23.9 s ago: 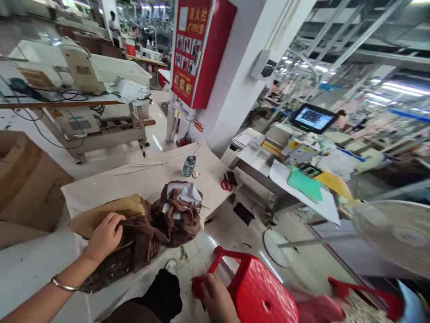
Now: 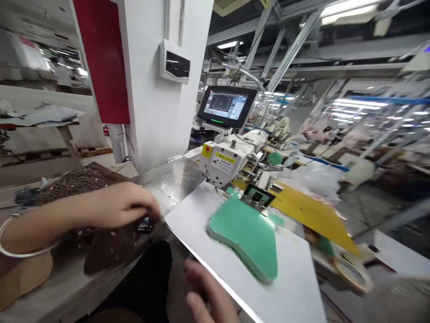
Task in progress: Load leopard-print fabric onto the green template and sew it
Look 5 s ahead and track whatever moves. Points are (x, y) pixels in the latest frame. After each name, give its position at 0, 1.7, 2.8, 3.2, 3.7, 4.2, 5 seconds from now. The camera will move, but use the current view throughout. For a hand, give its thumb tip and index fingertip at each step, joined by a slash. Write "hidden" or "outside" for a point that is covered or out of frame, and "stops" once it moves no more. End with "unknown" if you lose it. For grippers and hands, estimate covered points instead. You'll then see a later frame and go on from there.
leopard-print fabric piece: (113, 244) (205, 230) (179, 205) (174, 203) (180, 211) (208, 247) (217, 284)

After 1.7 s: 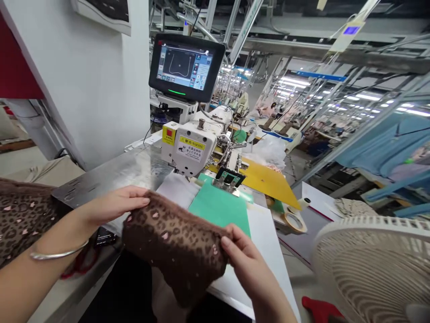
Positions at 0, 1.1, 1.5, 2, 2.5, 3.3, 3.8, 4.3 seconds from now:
leopard-print fabric piece: (176, 247) (143, 211) (133, 212) (144, 219) (184, 255) (197, 313) (199, 319) (208, 284)
right hand: (222, 234)/(225, 246) (148, 242)/(153, 220) (149, 246)/(146, 224) (162, 261)/(158, 245) (218, 291)/(215, 266) outside/(246, 298) outside/(250, 311) (248, 280)/(246, 285)

